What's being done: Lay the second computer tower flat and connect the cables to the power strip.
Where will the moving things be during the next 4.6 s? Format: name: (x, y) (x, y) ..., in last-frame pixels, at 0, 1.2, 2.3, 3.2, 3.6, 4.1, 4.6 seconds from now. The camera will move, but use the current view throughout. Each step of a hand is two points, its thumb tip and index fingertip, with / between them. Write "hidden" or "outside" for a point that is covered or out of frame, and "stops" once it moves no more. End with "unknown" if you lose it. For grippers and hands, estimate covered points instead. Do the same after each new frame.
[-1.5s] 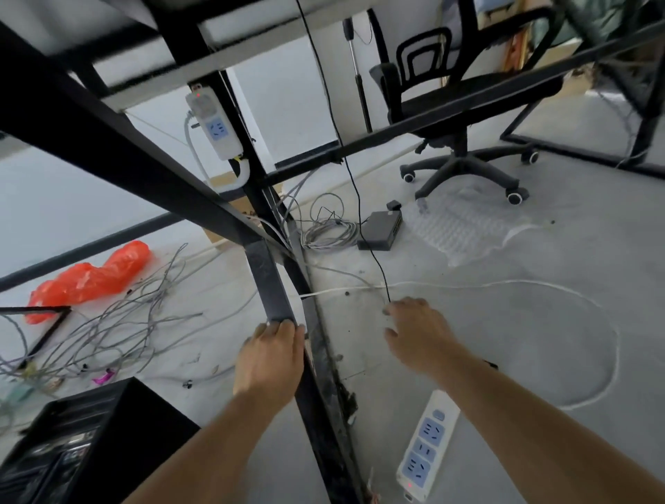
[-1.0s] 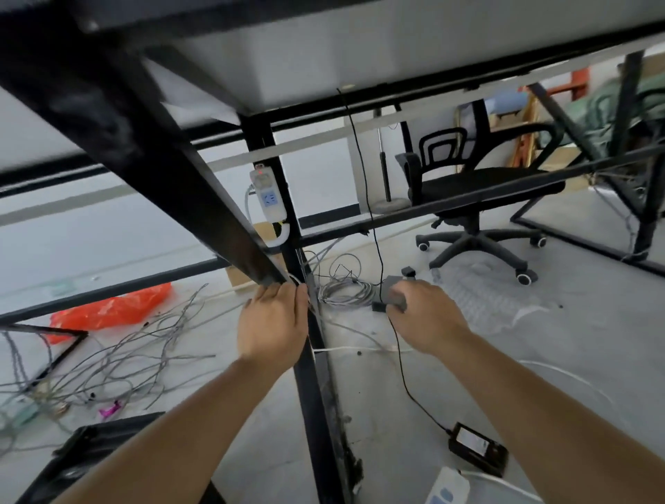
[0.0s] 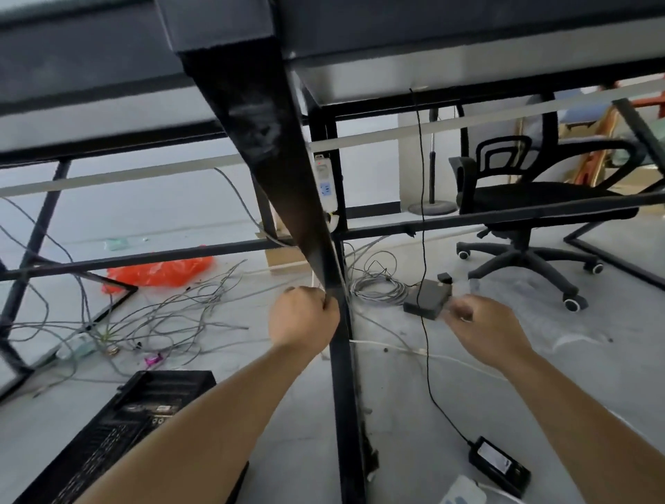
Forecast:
left hand: (321, 297)/(316, 319) (459, 379)/(441, 386) unknown
right hand: (447, 312)/(445, 305) (550, 454)/(533, 421) unknown

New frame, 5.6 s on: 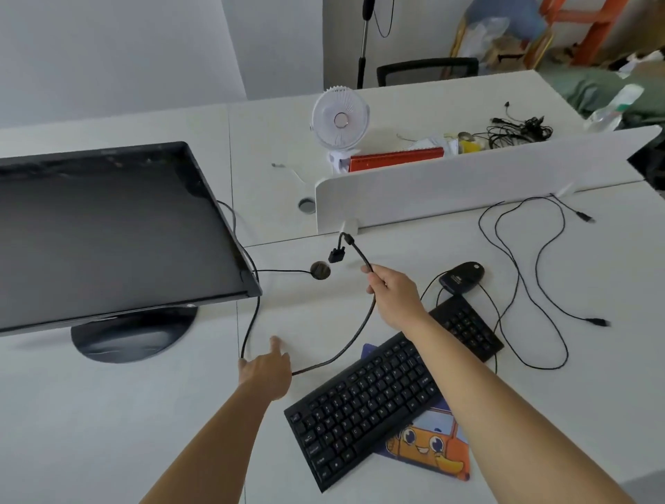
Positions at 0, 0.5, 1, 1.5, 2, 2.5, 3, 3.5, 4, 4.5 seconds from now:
black VGA monitor cable: (330, 361) (323, 375) (312, 367) (315, 333) (315, 304) (308, 324) (305, 308) (308, 306) (311, 294) (304, 296)
left hand: (275, 358)/(270, 334) (271, 368)/(272, 332) (269, 372)/(270, 333) (303, 324)/(295, 350) (297, 312)/(294, 320) (254, 321)/(267, 307) (281, 312)/(288, 299) (286, 305)/(291, 299) (278, 306)/(283, 301) (287, 318)/(292, 301)
right hand: (374, 270)/(361, 266) (356, 278)/(355, 295) (336, 271)/(335, 280) (331, 300)/(323, 303) (336, 281)/(326, 296) (353, 256)/(344, 269) (330, 298)/(327, 295) (333, 310)/(327, 295) (350, 265)/(348, 258) (339, 276)/(333, 288)

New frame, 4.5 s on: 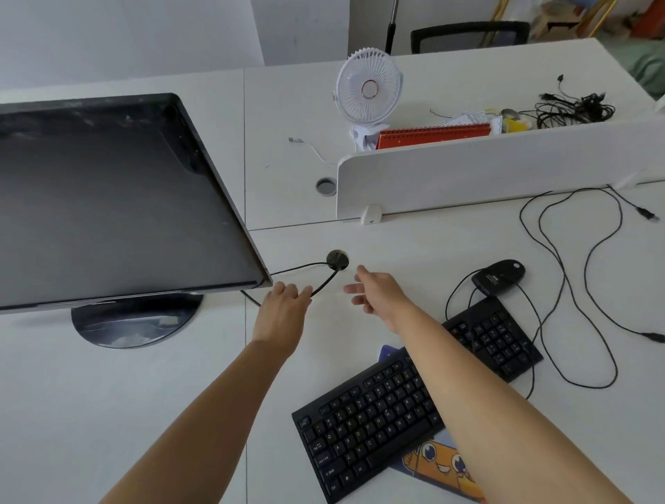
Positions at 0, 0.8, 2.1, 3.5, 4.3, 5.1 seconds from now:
black VGA monitor cable: (320, 288) (291, 288) (293, 274) stops
left hand: (300, 311)/(306, 293) (255, 291)/(259, 280) (282, 312)/(281, 333) outside (339, 450)/(339, 447) (309, 409)/(304, 400)
right hand: (360, 268)/(352, 281) (309, 291)/(309, 279) (357, 332)/(364, 307) outside (376, 457)/(373, 444) (341, 410)/(340, 397)

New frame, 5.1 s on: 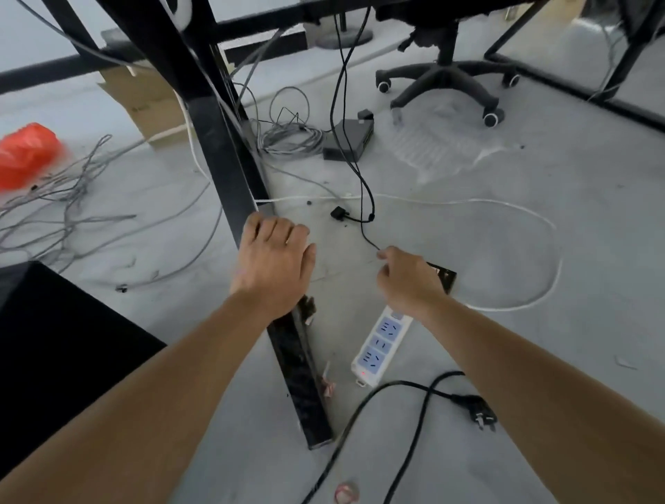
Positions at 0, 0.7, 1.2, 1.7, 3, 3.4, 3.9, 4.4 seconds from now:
black VGA monitor cable: (334, 119) (330, 142) (391, 149) (382, 180) (221, 187) (159, 171) (200, 187) (217, 188)
black computer tower: (57, 348) (57, 348) (57, 348) (57, 348) (57, 348) (57, 348) outside (37, 470)
left hand: (308, 247)/(296, 246) (306, 244)/(292, 242) (303, 240)/(291, 246) (224, 285)/(205, 245) outside outside outside outside
right hand: (388, 266)/(379, 252) (354, 205)/(358, 217) (380, 155)/(365, 168) (363, 220)/(345, 227) (125, 190)/(132, 247) outside outside/(12, 227) (49, 222)/(17, 248)

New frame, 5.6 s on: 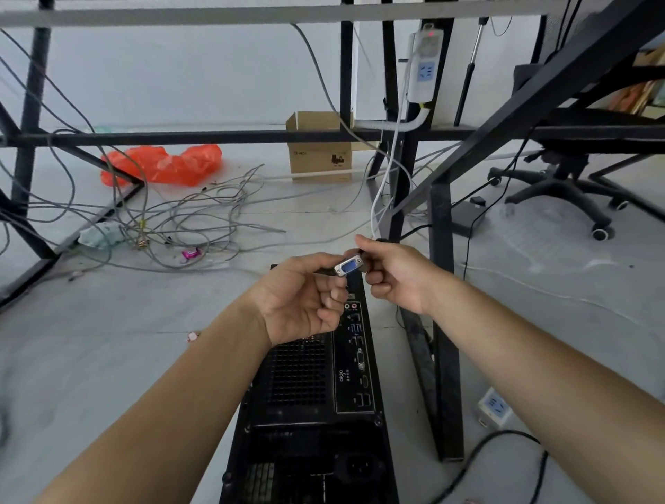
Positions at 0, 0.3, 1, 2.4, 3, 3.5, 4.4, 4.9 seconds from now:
black VGA monitor cable: (416, 230) (411, 232) (389, 211) (358, 167) (356, 182) (362, 198) (340, 215) (337, 222)
left hand: (349, 265)/(345, 287) (344, 257)/(341, 278) (313, 257)/(313, 259) (296, 244)/(303, 246) (303, 258)/(306, 257) (285, 252)/(292, 251) (269, 277)/(283, 267) (269, 279)/(283, 266)
right hand: (353, 240)/(349, 257) (352, 240)/(353, 256) (356, 220)/(347, 230) (382, 185)/(357, 206) (314, 245)/(314, 248) (311, 254)/(310, 249) (300, 277)/(299, 268) (296, 281)/(295, 272)

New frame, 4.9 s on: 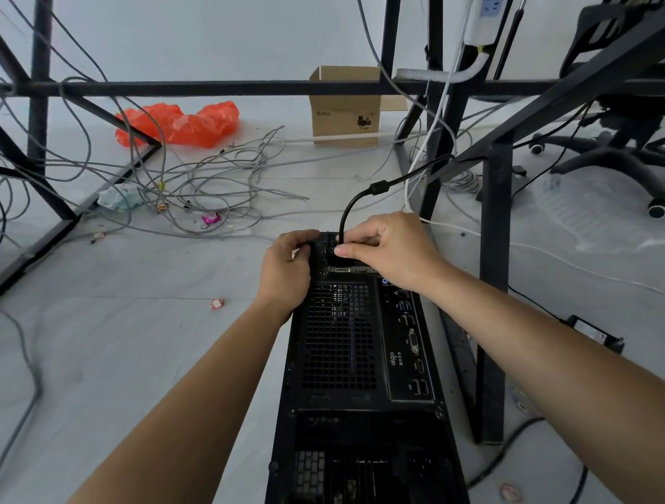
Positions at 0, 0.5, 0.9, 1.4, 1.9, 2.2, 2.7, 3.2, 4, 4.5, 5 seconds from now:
left hand: (304, 248)/(321, 234) (303, 247)/(317, 235) (303, 249)/(313, 235) (305, 252)/(308, 237) (305, 252)/(313, 238) (303, 250)/(314, 237) (323, 256)/(339, 246) (330, 249)/(334, 247) (332, 254)/(333, 248) (336, 250)/(338, 243) (336, 251)/(338, 243)
right hand: (338, 251)/(337, 241) (341, 249)/(343, 240) (331, 253)/(333, 242) (332, 253)/(333, 245) (337, 253)/(337, 244) (338, 257)/(340, 242) (363, 243)/(351, 238) (347, 250)/(344, 248) (345, 250)/(344, 244) (351, 247)/(352, 246) (349, 253)/(347, 244)

